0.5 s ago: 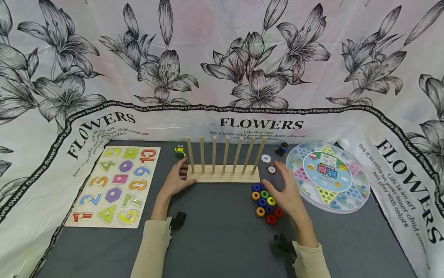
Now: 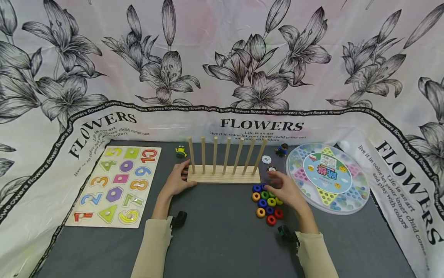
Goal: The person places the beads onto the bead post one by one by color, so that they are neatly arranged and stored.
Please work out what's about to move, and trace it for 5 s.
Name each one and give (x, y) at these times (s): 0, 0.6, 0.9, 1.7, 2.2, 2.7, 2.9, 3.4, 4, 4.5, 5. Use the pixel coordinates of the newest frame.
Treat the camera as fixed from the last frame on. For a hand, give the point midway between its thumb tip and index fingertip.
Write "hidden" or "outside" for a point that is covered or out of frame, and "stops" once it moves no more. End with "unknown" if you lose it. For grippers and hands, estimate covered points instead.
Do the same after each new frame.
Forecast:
purple ring bead: (264, 187) (264, 187) (264, 187) (264, 187) (264, 185) (265, 179) (263, 176) (247, 164) (216, 154) (197, 143) (191, 138)
right hand: (270, 178) (266, 185) (266, 185) (267, 186) (267, 184) (268, 177) (266, 175) (250, 163) (220, 154) (200, 142) (193, 137)

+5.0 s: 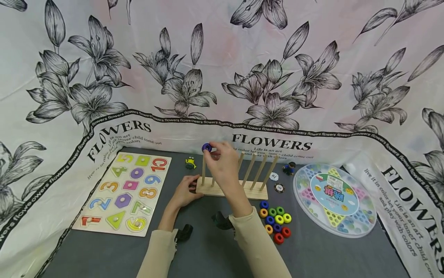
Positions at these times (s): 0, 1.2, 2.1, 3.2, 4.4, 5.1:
purple ring bead: (207, 148) (203, 165) (202, 180) stops
right hand: (210, 147) (207, 164) (207, 181) (264, 185) (290, 220) (281, 226)

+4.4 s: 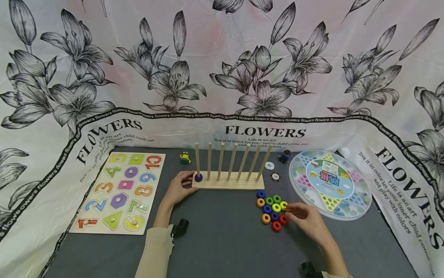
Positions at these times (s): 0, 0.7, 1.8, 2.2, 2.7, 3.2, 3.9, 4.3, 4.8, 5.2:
purple ring bead: (274, 216) (274, 216) (273, 217) (274, 213) (269, 197) (248, 180) (209, 154) (202, 145) (197, 142) (195, 141)
right hand: (287, 209) (278, 215) (275, 215) (277, 211) (271, 196) (250, 179) (214, 152) (205, 144) (200, 141) (197, 139)

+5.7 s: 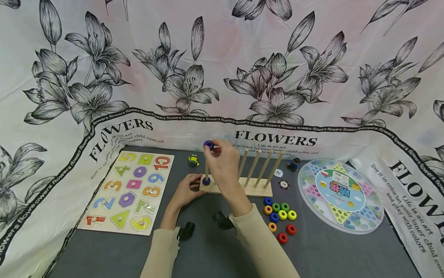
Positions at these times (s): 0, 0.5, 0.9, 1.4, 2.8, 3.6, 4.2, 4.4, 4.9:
purple ring bead: (208, 145) (207, 147) (206, 152) (206, 171) (206, 178) stops
green ring bead: (285, 207) (285, 207) (285, 207) (285, 207) (285, 207) (285, 207) (284, 204) (283, 200) (271, 185)
right hand: (211, 144) (210, 146) (210, 152) (214, 174) (260, 182) (287, 204) (286, 201) (285, 197) (273, 183)

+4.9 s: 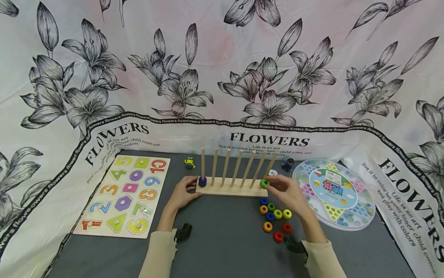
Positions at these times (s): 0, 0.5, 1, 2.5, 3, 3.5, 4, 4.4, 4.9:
green ring bead: (264, 184) (243, 168) (221, 163) (216, 147) (215, 151) (213, 170) (213, 180) (212, 183) (212, 184)
right hand: (267, 182) (249, 167) (225, 163) (219, 146) (219, 152) (217, 170) (217, 180) (220, 183) (252, 182)

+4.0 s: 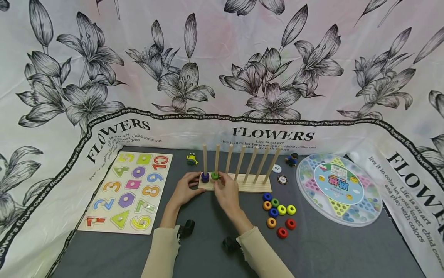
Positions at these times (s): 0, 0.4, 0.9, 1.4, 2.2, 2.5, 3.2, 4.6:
green ring bead: (275, 202) (275, 202) (275, 202) (275, 202) (273, 201) (274, 198) (251, 175) (219, 144)
right hand: (219, 176) (222, 179) (255, 178) (280, 196) (276, 200) (276, 196) (255, 174) (221, 142)

